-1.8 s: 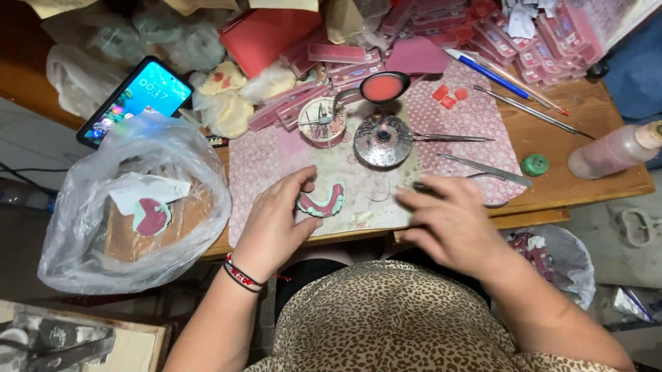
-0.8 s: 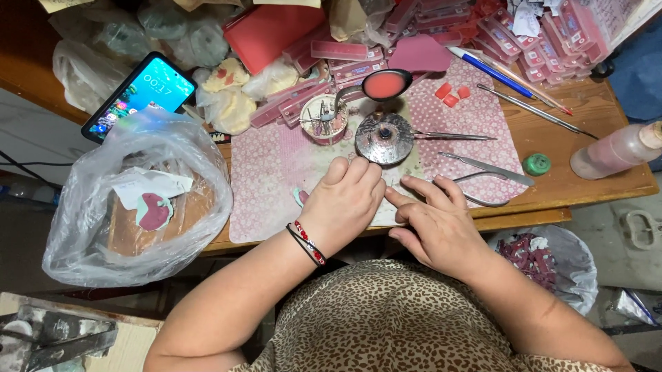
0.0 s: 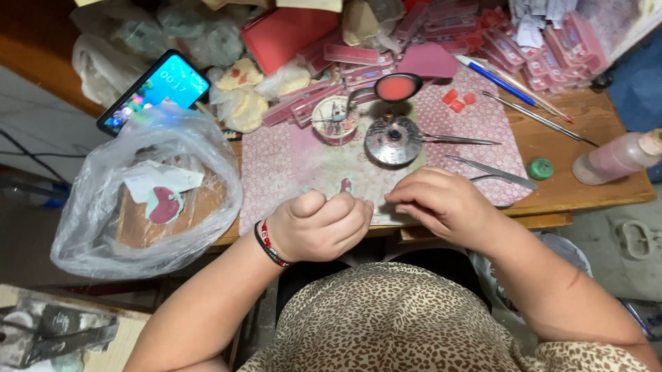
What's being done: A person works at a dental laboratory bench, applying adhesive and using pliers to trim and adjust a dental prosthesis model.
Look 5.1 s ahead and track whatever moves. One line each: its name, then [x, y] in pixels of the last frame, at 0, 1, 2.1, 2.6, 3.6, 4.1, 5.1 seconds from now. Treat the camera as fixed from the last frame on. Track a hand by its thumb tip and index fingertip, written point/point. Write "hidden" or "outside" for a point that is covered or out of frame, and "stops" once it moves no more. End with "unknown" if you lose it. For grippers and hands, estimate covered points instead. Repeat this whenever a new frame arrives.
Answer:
pink and green dental model: [338, 192] [320, 195] [320, 195] [319, 195] [323, 194] stops
left hand: [365, 215]/[361, 215] [340, 207]/[322, 165] [339, 205]/[325, 191] [339, 203]/[327, 195] [342, 203]/[324, 206] stops
right hand: [397, 206]/[389, 201] [351, 185]/[358, 190] [343, 184]/[358, 190] [347, 178]/[359, 184] [351, 191]/[361, 191] [349, 193]/[358, 190] [355, 195]/[354, 185]

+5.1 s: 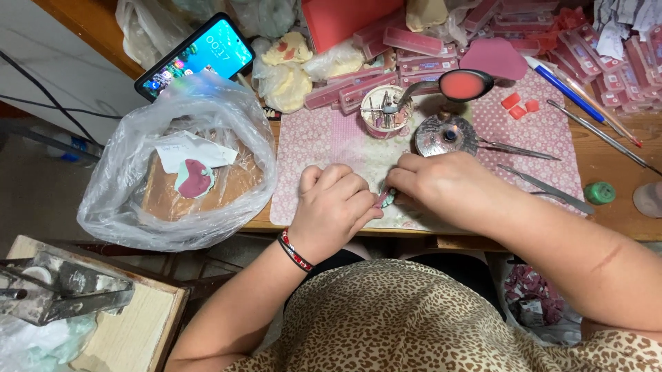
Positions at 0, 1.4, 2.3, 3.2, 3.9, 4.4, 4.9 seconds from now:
right hand: [401, 197]/[400, 186] [400, 200]/[391, 192] [402, 198]/[396, 196] [403, 204]/[396, 181] [395, 210]/[387, 201] [394, 208]/[383, 203] [394, 212]/[385, 174]

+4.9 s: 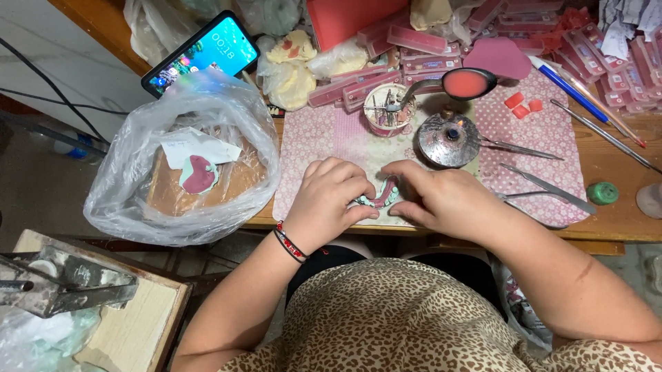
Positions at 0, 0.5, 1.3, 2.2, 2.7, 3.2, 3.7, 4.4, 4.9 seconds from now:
pink and green dental model: [379, 197] [378, 198] [373, 195] [381, 185] [420, 179] [426, 180] [432, 181] [434, 179] [390, 195]
translucent pinkish bottle with nozzle: [651, 200] [651, 200] [651, 200] outside [478, 209] [465, 202] [444, 205] [467, 197] outside
left hand: [378, 214]/[368, 199] [377, 215]/[369, 198] [377, 217]/[359, 158] [385, 203]/[366, 160] [412, 192]/[399, 142] [415, 189]/[405, 143] [417, 188]/[413, 144] [414, 188]/[407, 143] [380, 215]/[368, 173]
right hand: [395, 210]/[387, 172] [396, 217]/[393, 174] [440, 188]/[438, 184] [646, 194]/outside [460, 231]/[501, 194] [450, 222]/[484, 183] [429, 225]/[462, 187] [464, 211]/[493, 183] outside

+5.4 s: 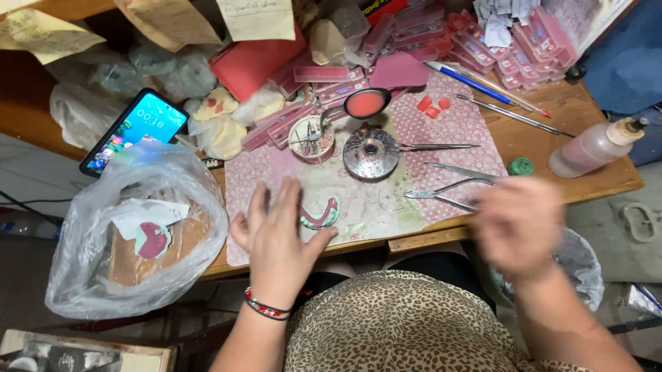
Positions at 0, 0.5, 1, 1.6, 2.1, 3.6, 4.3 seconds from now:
pink and green dental model: [320, 217] [320, 217] [320, 217] [320, 217] [309, 221] stops
left hand: [337, 232]/[296, 183] [390, 223]/[383, 207] [364, 219]/[361, 221] [312, 219]/[309, 222] [330, 232]/[295, 183] [326, 226]/[308, 219] [325, 225]/[307, 221]
right hand: [484, 212]/[481, 212] [399, 254]/[414, 242] [386, 224]/[378, 220] [335, 222]/[332, 224] [334, 206]/[331, 207] [332, 210]/[334, 207] [345, 215]/[334, 212]

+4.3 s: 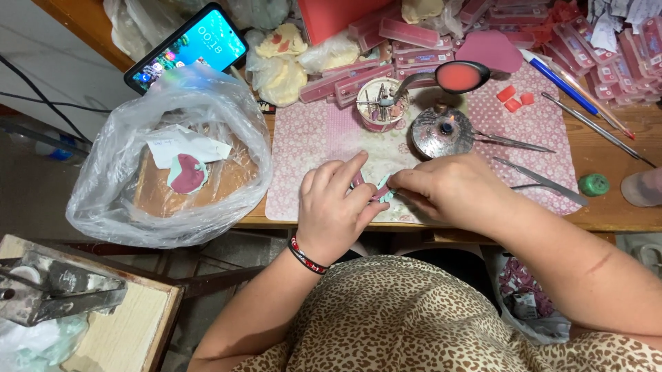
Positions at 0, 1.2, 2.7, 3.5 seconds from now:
left hand: [389, 200]/[368, 192] [385, 205]/[367, 196] [378, 205]/[364, 198] [377, 220]/[367, 161]
right hand: [407, 194]/[395, 188] [404, 198]/[391, 188] [397, 197]/[382, 187] [528, 151]/[544, 164]

